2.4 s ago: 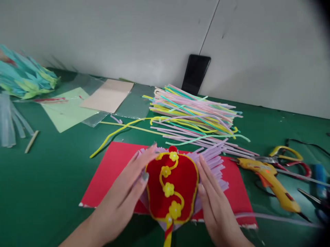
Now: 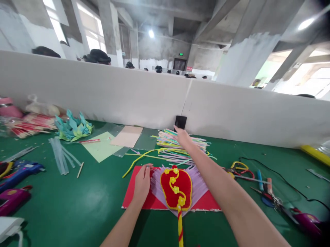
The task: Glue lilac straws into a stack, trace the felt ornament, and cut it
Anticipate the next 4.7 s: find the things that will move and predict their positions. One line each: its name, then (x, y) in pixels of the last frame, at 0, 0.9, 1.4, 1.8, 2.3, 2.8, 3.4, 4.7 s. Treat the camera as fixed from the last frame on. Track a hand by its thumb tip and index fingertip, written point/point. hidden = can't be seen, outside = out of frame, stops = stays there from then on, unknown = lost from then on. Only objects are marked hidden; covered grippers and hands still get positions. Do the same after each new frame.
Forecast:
blue marker pen: (260, 180) (260, 180) (260, 180) (246, 182) (216, 186) (237, 181) (198, 173) (194, 181)
left hand: (149, 167)/(153, 166) (152, 166)/(154, 166) (152, 166)/(154, 166) (151, 167)/(154, 167) (185, 193)/(186, 182) (181, 210)/(183, 218) (178, 180)/(178, 179) (182, 186)/(179, 186)
right hand: (173, 135)/(174, 131) (237, 186)/(239, 188) (263, 174)/(263, 178) unknown

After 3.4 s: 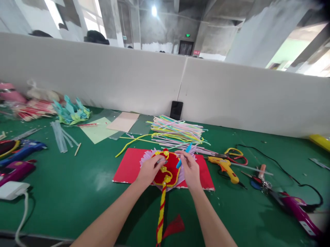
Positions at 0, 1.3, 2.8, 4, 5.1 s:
blue marker pen: (184, 156) (179, 162) (180, 164) (203, 167) (196, 167)
left hand: (164, 161)/(165, 161) (167, 167)/(166, 167) (172, 176)/(175, 163) (146, 149)/(151, 147) (136, 150)/(141, 146)
right hand: (182, 155)/(178, 153) (173, 159)/(177, 163) (179, 157)/(182, 159) (200, 155)/(198, 155) (193, 155)/(192, 155)

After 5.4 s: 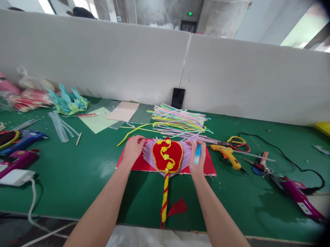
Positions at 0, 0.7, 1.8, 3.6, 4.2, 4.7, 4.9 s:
blue marker pen: (197, 153) (183, 155) (179, 162) (184, 156) (182, 167) (188, 165) (186, 167)
left hand: (143, 139)/(145, 139) (148, 145)/(145, 146) (163, 146)/(165, 137) (163, 162)/(171, 151) (167, 163)/(173, 149) (161, 147)/(168, 141) (165, 157)/(171, 147)
right hand: (195, 142)/(193, 142) (182, 147)/(181, 146) (178, 151)/(176, 145) (178, 159)/(174, 156) (177, 159)/(173, 154) (180, 158)/(179, 152) (177, 165)/(177, 155)

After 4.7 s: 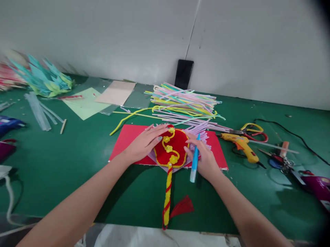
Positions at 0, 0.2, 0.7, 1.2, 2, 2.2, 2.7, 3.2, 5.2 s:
blue marker pen: (195, 159) (193, 161) (218, 155) (226, 133) (205, 129) (206, 129) (196, 123) (193, 124) (202, 127)
left hand: (161, 138)/(171, 130) (167, 149)/(174, 137) (172, 163)/(180, 154) (184, 149)/(186, 138) (184, 153)/(185, 140) (182, 152)/(184, 140) (182, 156)/(184, 141) (182, 157)/(183, 139) unknown
right hand: (186, 150)/(185, 144) (182, 158)/(181, 147) (205, 140)/(201, 137) (207, 119)/(198, 124) (190, 120)/(191, 121) (189, 122)/(192, 123) (185, 121)/(184, 125) (181, 124)/(180, 127) (186, 127)/(186, 128)

